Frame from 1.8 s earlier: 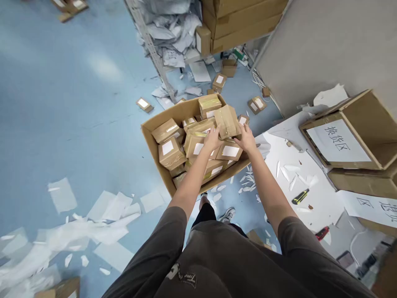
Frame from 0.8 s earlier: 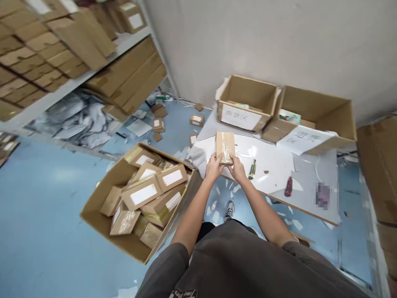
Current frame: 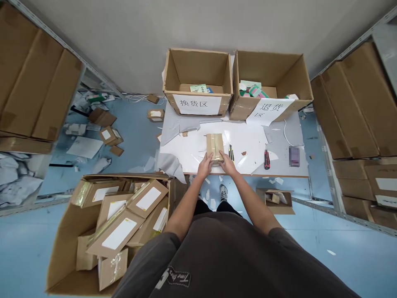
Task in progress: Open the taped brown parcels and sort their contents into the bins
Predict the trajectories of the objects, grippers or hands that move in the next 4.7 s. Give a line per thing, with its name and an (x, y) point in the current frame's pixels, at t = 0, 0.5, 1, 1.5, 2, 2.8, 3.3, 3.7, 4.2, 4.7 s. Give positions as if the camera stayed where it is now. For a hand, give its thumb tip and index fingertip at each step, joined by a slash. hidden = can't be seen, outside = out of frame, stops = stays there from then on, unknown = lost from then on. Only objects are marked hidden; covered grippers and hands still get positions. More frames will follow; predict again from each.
small taped brown cardboard parcel: (215, 147) (213, 152) (213, 150) (214, 148) (215, 152) (213, 157) (213, 156) (212, 155) (206, 157) (206, 156)
left hand: (212, 163)/(213, 153) (208, 148)/(205, 139) (211, 154)/(210, 144) (211, 162)/(210, 150) (209, 146)/(206, 140) (207, 148)/(206, 141) (209, 170)/(209, 157) (210, 170)/(209, 157) (214, 173)/(206, 161) (207, 164)/(197, 155)
right hand: (220, 162)/(219, 150) (219, 148)/(221, 140) (219, 153)/(217, 146) (218, 160)/(217, 149) (221, 145)/(220, 139) (221, 149)/(218, 141) (217, 171)/(217, 157) (219, 170)/(216, 156) (217, 161)/(210, 155) (231, 155)/(233, 154)

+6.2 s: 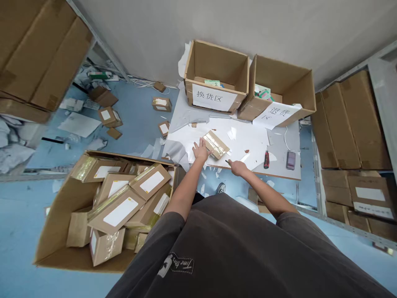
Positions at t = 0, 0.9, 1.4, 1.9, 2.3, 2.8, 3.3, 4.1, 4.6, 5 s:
small taped brown cardboard parcel: (215, 145) (211, 146) (211, 146) (210, 146) (210, 149) (211, 148) (210, 145) (204, 142) stops
yellow and black utility knife: (231, 163) (255, 151) (257, 158) (257, 150) (253, 147) (252, 147) (237, 139) (233, 142) (235, 144) (239, 144)
left hand: (212, 151)/(205, 140) (213, 156)/(218, 149) (216, 156)/(220, 147) (217, 150)/(220, 143) (217, 151)/(218, 146) (218, 149)/(219, 144) (210, 137)/(201, 135) (205, 153)/(210, 148) (207, 155)/(213, 145) (206, 154)/(213, 144)
right hand: (231, 170)/(228, 161) (227, 155)/(226, 156) (226, 163)/(226, 166) (229, 159)/(228, 157) (229, 157)/(228, 154) (235, 157)/(234, 154) (209, 145)/(212, 146) (222, 141)/(222, 147) (221, 153)/(222, 156) (220, 153)/(222, 157)

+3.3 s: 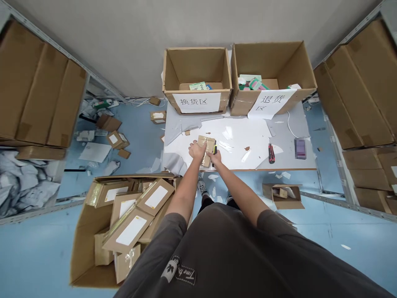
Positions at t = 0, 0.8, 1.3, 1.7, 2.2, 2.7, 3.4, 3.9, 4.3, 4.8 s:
yellow and black utility knife: (215, 150) (221, 152) (220, 157) (221, 158) (225, 166) (223, 159) (223, 157) (223, 156) stops
left hand: (205, 142)/(196, 142) (203, 160)/(207, 154) (206, 161)/(209, 150) (204, 161)/(209, 149) (210, 157)/(212, 150) (208, 152)/(209, 147) (209, 156)/(209, 148) (209, 154)/(208, 148) stops
right hand: (204, 151)/(209, 151) (217, 145)/(219, 151) (219, 157)/(221, 160) (218, 157)/(220, 161) (222, 162)/(224, 167) (221, 161)/(221, 158) (223, 159)/(222, 156) (222, 157)/(221, 153) stops

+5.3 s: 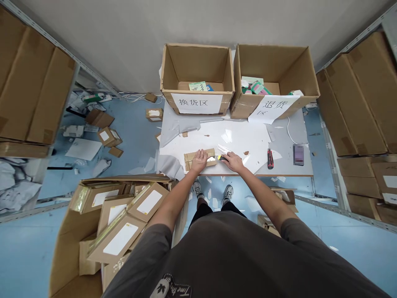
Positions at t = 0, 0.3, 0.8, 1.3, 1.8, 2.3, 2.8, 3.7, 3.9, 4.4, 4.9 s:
small taped brown cardboard parcel: (200, 159) (199, 159) (199, 158) (202, 158) (203, 154) (203, 151) (203, 155) (196, 154) (197, 153) (198, 155) (202, 152)
yellow and black utility knife: (223, 158) (222, 154) (221, 154) (218, 164) (215, 145) (217, 159) (222, 159) (207, 157) (197, 148) (198, 150) (217, 168)
left hand: (209, 156)/(208, 153) (209, 157)/(207, 152) (208, 157)/(207, 153) (202, 155)/(200, 149) (208, 167)/(196, 156) (208, 162)/(200, 153) (203, 163)/(200, 159) (198, 159)/(182, 149) (198, 155)/(183, 144) (197, 156)/(186, 144) (197, 155)/(187, 145)
right hand: (222, 160)/(221, 156) (221, 158)/(220, 155) (221, 157)/(220, 154) (212, 160)/(219, 163) (208, 142)/(215, 142) (209, 160)/(216, 160) (215, 159)/(217, 159) (202, 156)/(202, 159) (196, 150)/(197, 149) (199, 158)/(202, 153) (217, 172)/(216, 168)

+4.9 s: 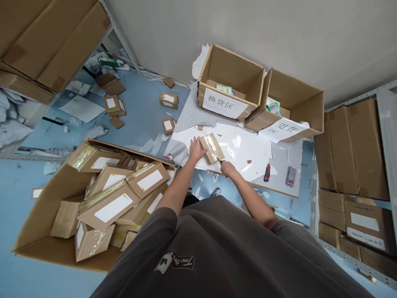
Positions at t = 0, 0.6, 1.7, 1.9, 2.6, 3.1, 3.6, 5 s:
yellow and black utility knife: (223, 166) (234, 169) (227, 164) (226, 168) (232, 165) (232, 162) (232, 159) (223, 142)
left hand: (208, 149)/(201, 137) (212, 161)/(217, 158) (215, 166)/(221, 152) (215, 165)/(221, 151) (218, 154)/(221, 149) (218, 155)/(219, 152) (218, 154)/(219, 152) (207, 158)/(202, 149)
right hand: (222, 170)/(222, 166) (232, 166)/(230, 167) (228, 164)/(225, 167) (226, 166)/(223, 170) (230, 165)/(230, 164) (231, 163)/(230, 160) (230, 160)/(228, 158) (216, 142)/(222, 143)

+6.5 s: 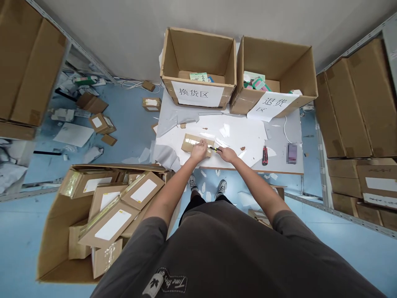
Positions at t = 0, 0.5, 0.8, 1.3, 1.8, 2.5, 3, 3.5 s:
small taped brown cardboard parcel: (197, 146) (199, 146) (198, 146) (198, 148) (198, 149) (198, 148) (199, 151) (193, 154)
yellow and black utility knife: (218, 150) (222, 161) (226, 160) (222, 152) (223, 151) (238, 156) (236, 153) (236, 153)
left hand: (205, 157)/(208, 144) (208, 156)/(209, 145) (205, 149)/(209, 142) (208, 147)/(208, 143) (207, 149)/(209, 145) (208, 148)/(208, 144) (208, 147)/(207, 143) (179, 149)/(178, 143)
right hand: (218, 152)/(219, 154) (217, 158)/(221, 161) (223, 157)/(225, 162) (220, 153)/(221, 151) (219, 152)/(219, 149) (239, 149)/(237, 155) (216, 154)/(217, 155) (199, 146)/(202, 143)

